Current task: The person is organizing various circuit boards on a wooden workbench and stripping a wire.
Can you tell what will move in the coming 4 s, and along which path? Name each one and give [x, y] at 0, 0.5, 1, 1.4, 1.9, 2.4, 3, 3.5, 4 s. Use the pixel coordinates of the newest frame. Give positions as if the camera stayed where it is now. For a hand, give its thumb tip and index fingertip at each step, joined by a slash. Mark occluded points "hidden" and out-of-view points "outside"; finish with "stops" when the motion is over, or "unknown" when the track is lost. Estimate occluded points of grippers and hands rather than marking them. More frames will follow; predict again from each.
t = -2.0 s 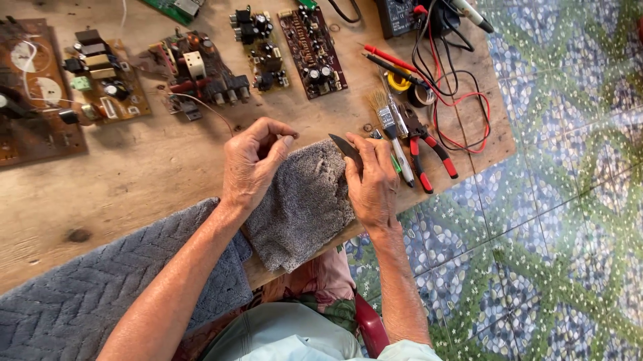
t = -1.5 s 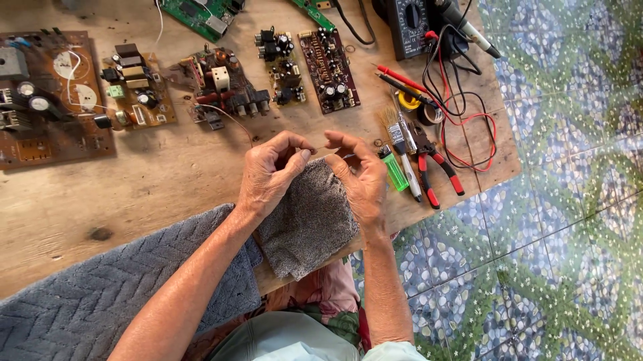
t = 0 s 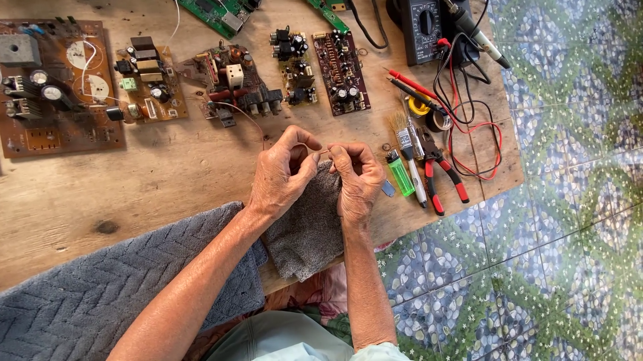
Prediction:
right hand: [333, 146]/[334, 146] [345, 146]/[338, 138] [340, 147]/[338, 143] [340, 145]/[342, 153] [338, 145]/[340, 134] [336, 148]/[336, 143] [334, 149]/[336, 148] [335, 146]/[336, 154] [334, 147]/[330, 141]

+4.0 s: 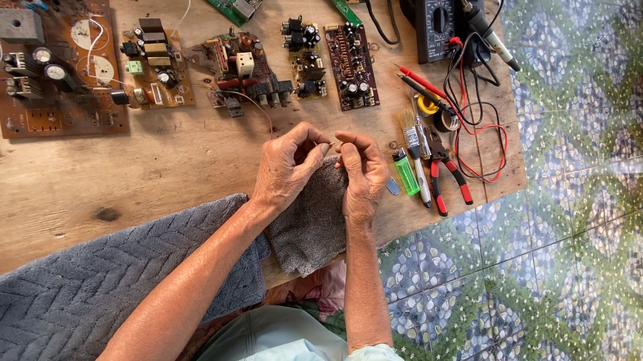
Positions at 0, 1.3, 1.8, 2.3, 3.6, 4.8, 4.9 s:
right hand: [345, 142]/[340, 136] [331, 143]/[335, 142] [335, 143]/[338, 144] [337, 142]/[339, 145] stops

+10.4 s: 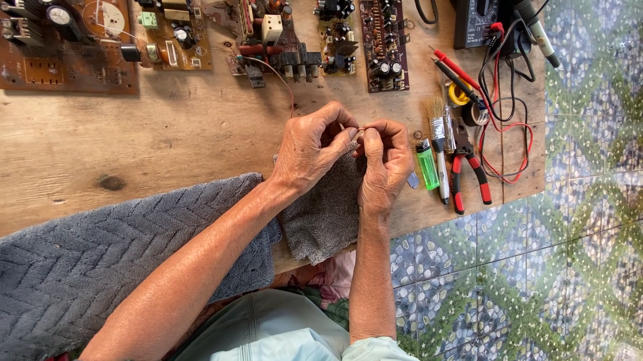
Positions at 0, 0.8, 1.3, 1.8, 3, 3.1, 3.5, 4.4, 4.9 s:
thin orange wire: [291, 95] [292, 96] [292, 96] [291, 96] hidden hidden [233, 166] [308, 89] [307, 91]
left hand: [352, 128]/[354, 128] [354, 128]/[356, 128] [354, 128]/[356, 128] [353, 128]/[355, 127] [326, 154]/[330, 153] [313, 169]/[317, 167] [293, 185]/[296, 183] [368, 126]/[373, 127] [370, 126]/[372, 127]
right hand: [368, 127]/[368, 129] [369, 126]/[368, 127] [367, 125]/[366, 126] [372, 125]/[366, 127] [345, 145]/[342, 146] [326, 159]/[325, 161] [306, 176]/[305, 180] [402, 121]/[389, 122] [387, 123]/[386, 125]

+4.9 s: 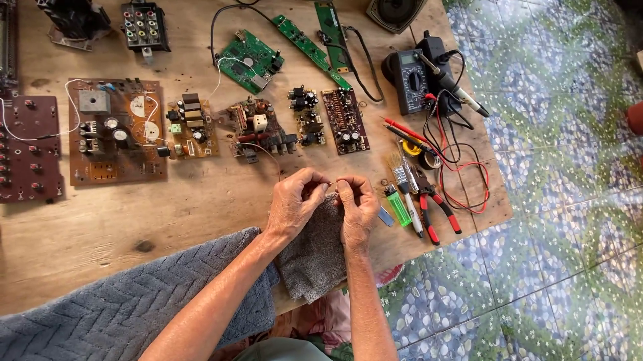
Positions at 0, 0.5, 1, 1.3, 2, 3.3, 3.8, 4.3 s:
thin orange wire: [277, 165] [277, 165] [277, 165] [277, 165] [276, 166] [259, 163] [258, 162] [268, 163]
narrow yellow circuit board with RCA jacks: [307, 116] [307, 116] [307, 116] [307, 116] [307, 116] [305, 115] [319, 132] [334, 158]
left hand: [325, 184]/[327, 184] [328, 183]/[334, 182] [329, 184]/[330, 185] [327, 182]/[329, 183] [327, 184]/[329, 182] [297, 164]/[301, 163] [299, 165]/[301, 163] [308, 166]/[311, 164]
right hand: [338, 180]/[339, 181] [339, 180]/[339, 182] [334, 181]/[337, 177] [343, 179]/[339, 173] [340, 179]/[338, 182] [312, 122]/[317, 122] [335, 147]/[335, 145] [347, 173]/[351, 171]

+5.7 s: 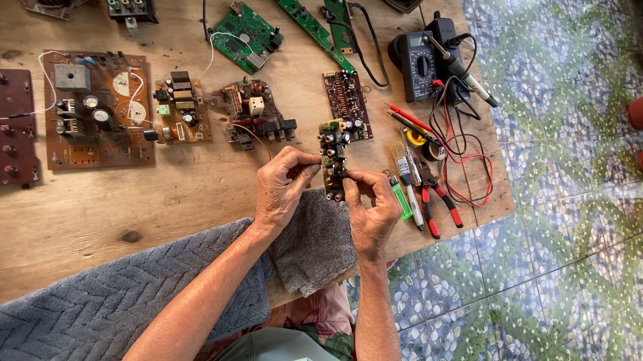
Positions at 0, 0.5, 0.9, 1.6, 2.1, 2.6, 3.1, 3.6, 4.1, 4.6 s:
thin orange wire: [266, 149] [280, 147] [279, 146] [277, 144] [276, 146] [272, 144] stops
narrow yellow circuit board with RCA jacks: [335, 160] [339, 173] [338, 172] [335, 171] [331, 173] [330, 171] [331, 172] [331, 170] [325, 163] [328, 163]
left hand: [319, 161]/[320, 160] [326, 173]/[326, 170] [323, 173]/[324, 170] [326, 173]/[321, 174] [327, 173]/[320, 176] [326, 172]/[319, 174] [327, 173]/[324, 172] [327, 177]/[324, 175] stops
right hand: [346, 176]/[350, 174] [348, 185]/[348, 184] [346, 185]/[346, 183] [343, 185]/[344, 183] [334, 176]/[338, 170] [333, 173]/[333, 175] [337, 172]/[333, 173] [331, 172]/[326, 175] [327, 174]/[323, 178] [342, 185]/[324, 174]

